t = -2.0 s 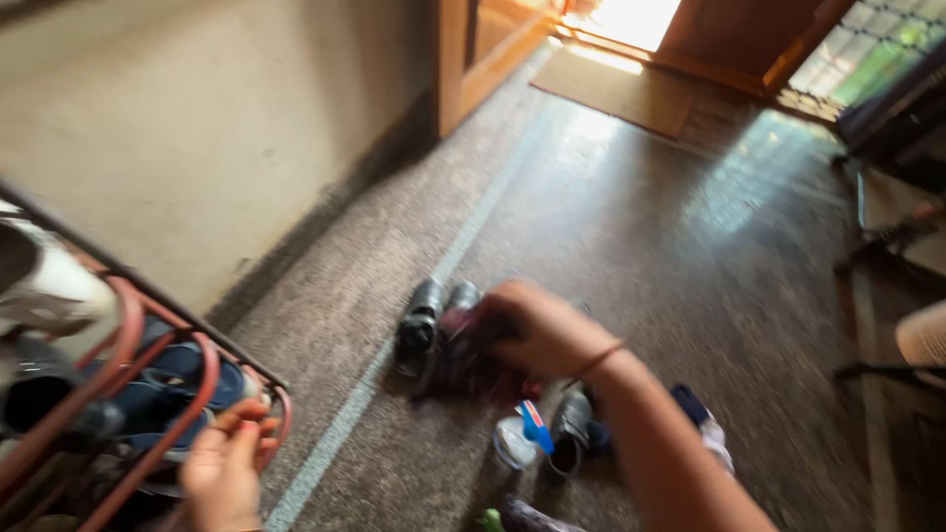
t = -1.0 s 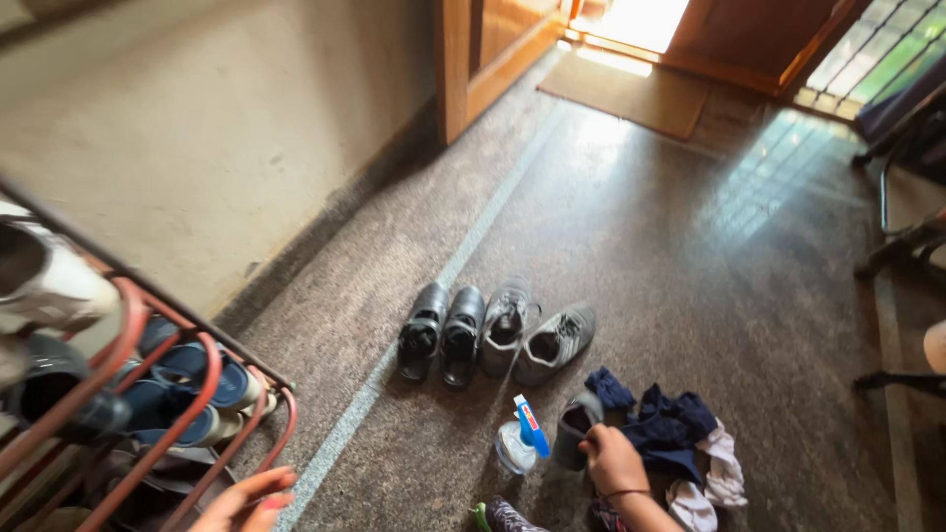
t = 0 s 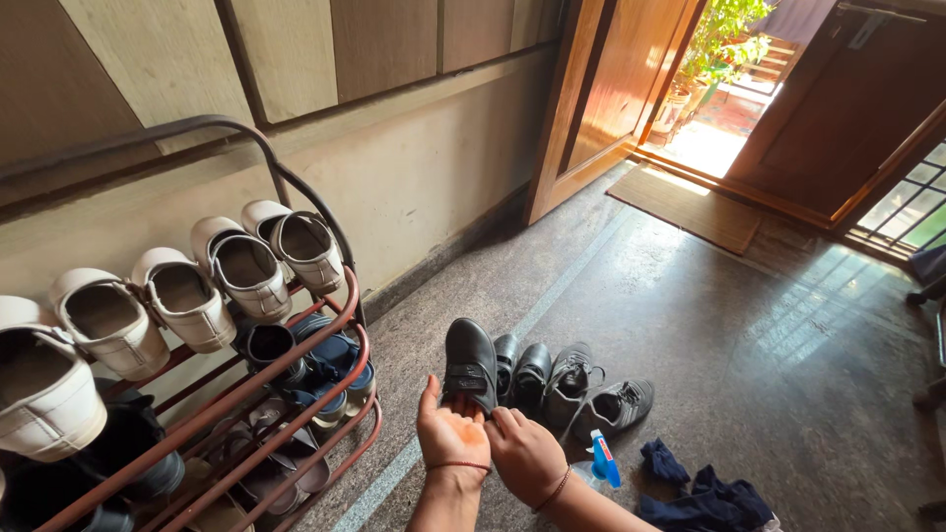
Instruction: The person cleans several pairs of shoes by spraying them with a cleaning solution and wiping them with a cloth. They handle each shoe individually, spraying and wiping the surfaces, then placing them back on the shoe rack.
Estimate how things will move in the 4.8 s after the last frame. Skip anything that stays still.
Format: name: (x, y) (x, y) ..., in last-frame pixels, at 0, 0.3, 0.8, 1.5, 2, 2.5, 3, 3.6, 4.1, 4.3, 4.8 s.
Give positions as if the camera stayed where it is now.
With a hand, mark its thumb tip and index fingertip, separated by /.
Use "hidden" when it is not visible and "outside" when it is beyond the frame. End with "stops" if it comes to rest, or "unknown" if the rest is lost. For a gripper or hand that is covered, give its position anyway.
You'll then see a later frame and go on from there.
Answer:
black strap shoe: (470, 369) (485, 349) (477, 352) (475, 354) (446, 393) (392, 411) (394, 406) (387, 402) (388, 398) (388, 393) (394, 389)
clear spray bottle with blue nozzle: (594, 468) (594, 468) (594, 468) (568, 464) (561, 468) (511, 495) (502, 486) (513, 462) (533, 468) (536, 469) (528, 474)
left hand: (428, 380)/(460, 378) (448, 370)/(466, 372) (457, 370)/(463, 363) (466, 376)/(464, 371) (452, 411)/(448, 402) (412, 433)/(398, 436) (407, 446)/(406, 439) (403, 432)/(397, 429) (403, 420)/(394, 426) (393, 415)/(390, 425) (386, 410)/(389, 410)
right hand: (494, 446)/(490, 431) (502, 437)/(492, 414) (645, 446)/(621, 430) (567, 421)/(569, 393) (493, 403)/(500, 389) (438, 467)/(458, 459) (432, 463)/(451, 453) (454, 432)/(479, 433) (459, 418)/(484, 424) (464, 419)/(487, 421) (452, 417)/(477, 422)

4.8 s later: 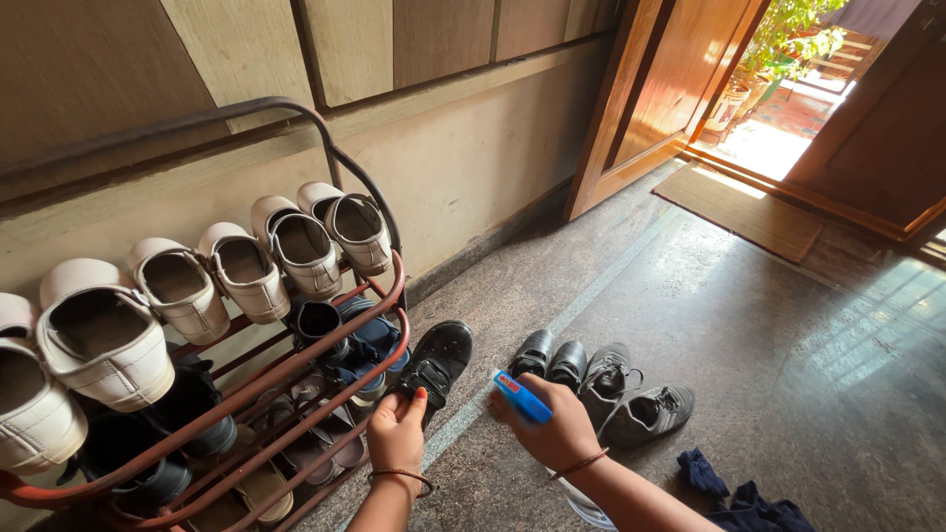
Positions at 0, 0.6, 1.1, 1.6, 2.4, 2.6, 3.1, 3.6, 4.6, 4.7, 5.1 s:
black strap shoe: (432, 369) (424, 369) (423, 366) (421, 363) (433, 369) (432, 364) (428, 358) (447, 364) (459, 367) (472, 373) (483, 385)
clear spray bottle with blue nozzle: (562, 461) (540, 471) (548, 470) (542, 481) (550, 481) (576, 479) (579, 441) (582, 464) stops
dark maroon cloth: hidden hidden hidden hidden hidden hidden hidden outside (691, 474) (688, 428) (533, 343)
left hand: (423, 389)/(425, 390) (404, 388)/(406, 385) (400, 384)/(402, 384) (397, 382)/(402, 380) (412, 383)/(415, 385) (412, 383)/(415, 382) (403, 386)/(417, 374) (414, 387)/(429, 375) (436, 394)/(443, 393) (453, 397)/(458, 388) (480, 405)/(481, 412)
right hand: (490, 399)/(513, 406) (469, 432)/(488, 427) (481, 414)/(489, 419) (467, 442)/(483, 436) (478, 440)/(490, 432) (501, 436)/(505, 426) (579, 434)/(592, 400) (626, 524)/(626, 478) (711, 486)/(721, 441) (713, 440)/(719, 392) (541, 358)/(539, 292)

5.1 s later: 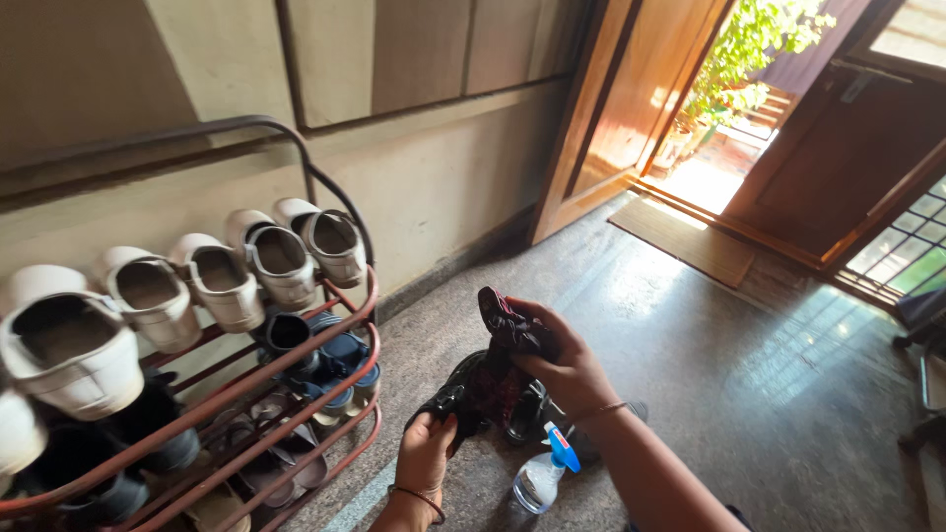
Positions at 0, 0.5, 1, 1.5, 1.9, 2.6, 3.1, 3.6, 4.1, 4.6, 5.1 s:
black strap shoe: (458, 396) (410, 414) (405, 418) (395, 415) (391, 421) (427, 375) (434, 395) (404, 375) (404, 374) (413, 364) (430, 383)
dark maroon cloth: (510, 347) (445, 388) (440, 398) (430, 390) (411, 409) (415, 383) (467, 343) (456, 382) (450, 379) (457, 406) (474, 352)
left hand: (456, 415)/(456, 422) (440, 423)/(441, 425) (453, 441)/(441, 438) (430, 436)/(427, 436) (435, 447)/(433, 445) (388, 413)/(399, 405) (385, 413)/(424, 405) (336, 403)/(401, 401) (328, 407)/(401, 396) (339, 398)/(412, 387) (349, 406)/(426, 401)
right hand: (515, 363)/(513, 305) (462, 414)/(437, 382) (446, 396)/(429, 376) (436, 411)/(421, 389) (417, 436)/(400, 418) (433, 423)/(403, 391) (468, 363)/(460, 337) (440, 396)/(440, 364) (440, 405)/(436, 365) (445, 418)/(444, 384) (463, 371)/(461, 348)

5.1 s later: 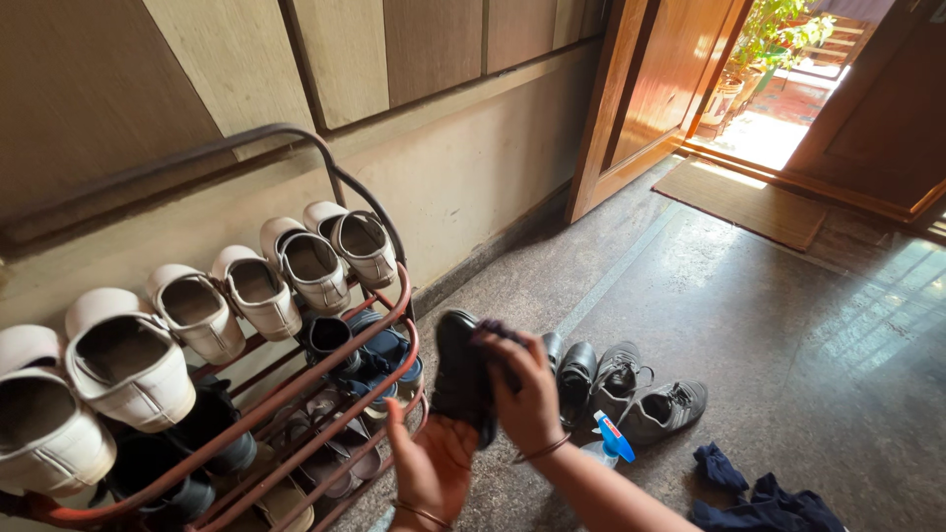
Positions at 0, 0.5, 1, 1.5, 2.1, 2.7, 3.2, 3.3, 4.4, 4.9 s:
black strap shoe: (461, 377) (434, 354) (458, 355) (469, 381) (468, 396) (443, 389) (436, 388) (432, 386) (487, 407) (494, 403)
dark maroon cloth: (500, 347) (476, 418) (494, 357) (478, 358) (501, 345) (483, 374) (477, 387) (480, 396) (511, 359) (520, 357)
left hand: (382, 404)/(459, 395) (354, 393)/(428, 378) (390, 387)/(455, 369) (405, 394)/(469, 380) (435, 404)/(467, 400) (505, 429)/(479, 415) (464, 410)/(447, 411) (454, 410)/(440, 405) (502, 450)/(495, 447) (490, 442)/(497, 441)
right hand: (493, 365)/(489, 342) (473, 417)/(469, 387) (494, 382)/(481, 360) (485, 385)/(467, 362) (504, 363)/(487, 348) (483, 390)/(471, 373) (482, 406)/(466, 384) (486, 415)/(472, 394) (514, 375)/(497, 355) (520, 362)/(513, 339)

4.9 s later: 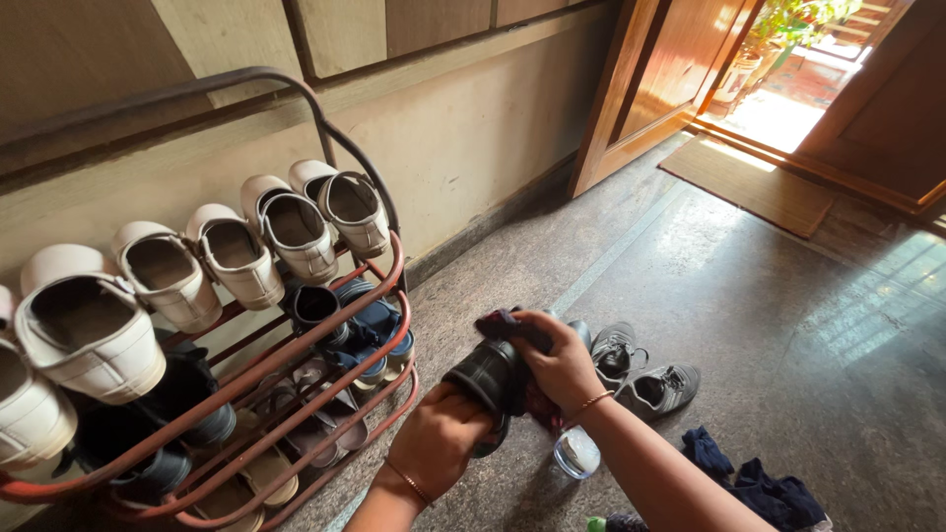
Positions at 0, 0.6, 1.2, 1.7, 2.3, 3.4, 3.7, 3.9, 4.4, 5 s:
black strap shoe: (485, 387) (490, 401) (478, 409) (463, 386) (473, 379) (467, 379) (463, 408) (480, 405) (481, 405) (459, 383)
dark maroon cloth: (514, 340) (509, 350) (474, 377) (496, 413) (524, 394) (532, 310) (458, 366) (492, 319) (497, 319) (504, 358)
left hand: (478, 428)/(486, 427) (495, 410)/(482, 424) (490, 411)/(479, 413) (464, 399)/(470, 391) (480, 428)/(492, 421) (428, 370)/(471, 377) (456, 395)/(468, 401) (444, 389)/(474, 422) (438, 386)/(460, 429) (422, 378)/(460, 395)
right hand: (514, 344)/(508, 320) (506, 358)/(501, 338) (485, 393)/(467, 375) (498, 388)/(491, 368) (503, 366)/(507, 356) (535, 318)/(530, 297) (490, 387)/(449, 379) (516, 348)/(480, 333) (510, 338)/(491, 324) (505, 354)/(506, 328)

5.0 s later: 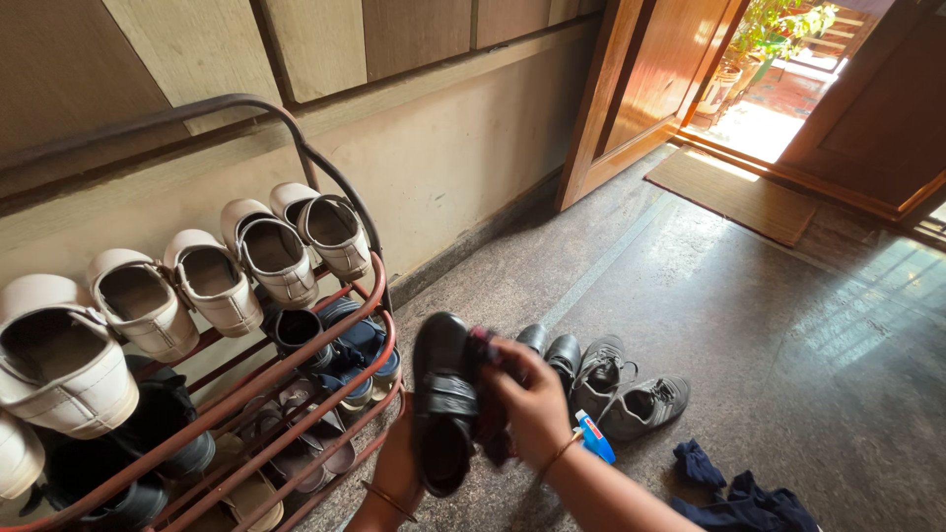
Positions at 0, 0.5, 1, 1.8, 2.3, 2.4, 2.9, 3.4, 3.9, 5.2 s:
black strap shoe: (445, 402) (455, 426) (452, 427) (457, 411) (410, 391) (415, 390) (401, 381) (460, 412) (460, 439) (469, 415)
dark maroon cloth: (488, 377) (475, 395) (479, 387) (495, 374) (452, 438) (457, 428) (444, 434) (499, 345) (480, 351) (481, 338)
left hand: (407, 398)/(446, 414) (408, 402)/(438, 422) (414, 395)/(434, 433) (410, 399)/(455, 423) (369, 402)/(412, 398) (385, 400)/(416, 395) (384, 396)/(417, 384) (425, 408)/(473, 422) (428, 417)/(468, 440) (426, 397)/(452, 406)
right hand: (489, 372)/(490, 346) (457, 433)/(426, 435) (468, 414)/(438, 414) (496, 369)/(498, 343) (448, 428)/(450, 399) (456, 415)/(457, 388) (448, 425)/(446, 400) (489, 358)/(479, 335) (488, 375)/(464, 362) (493, 362)/(474, 352)

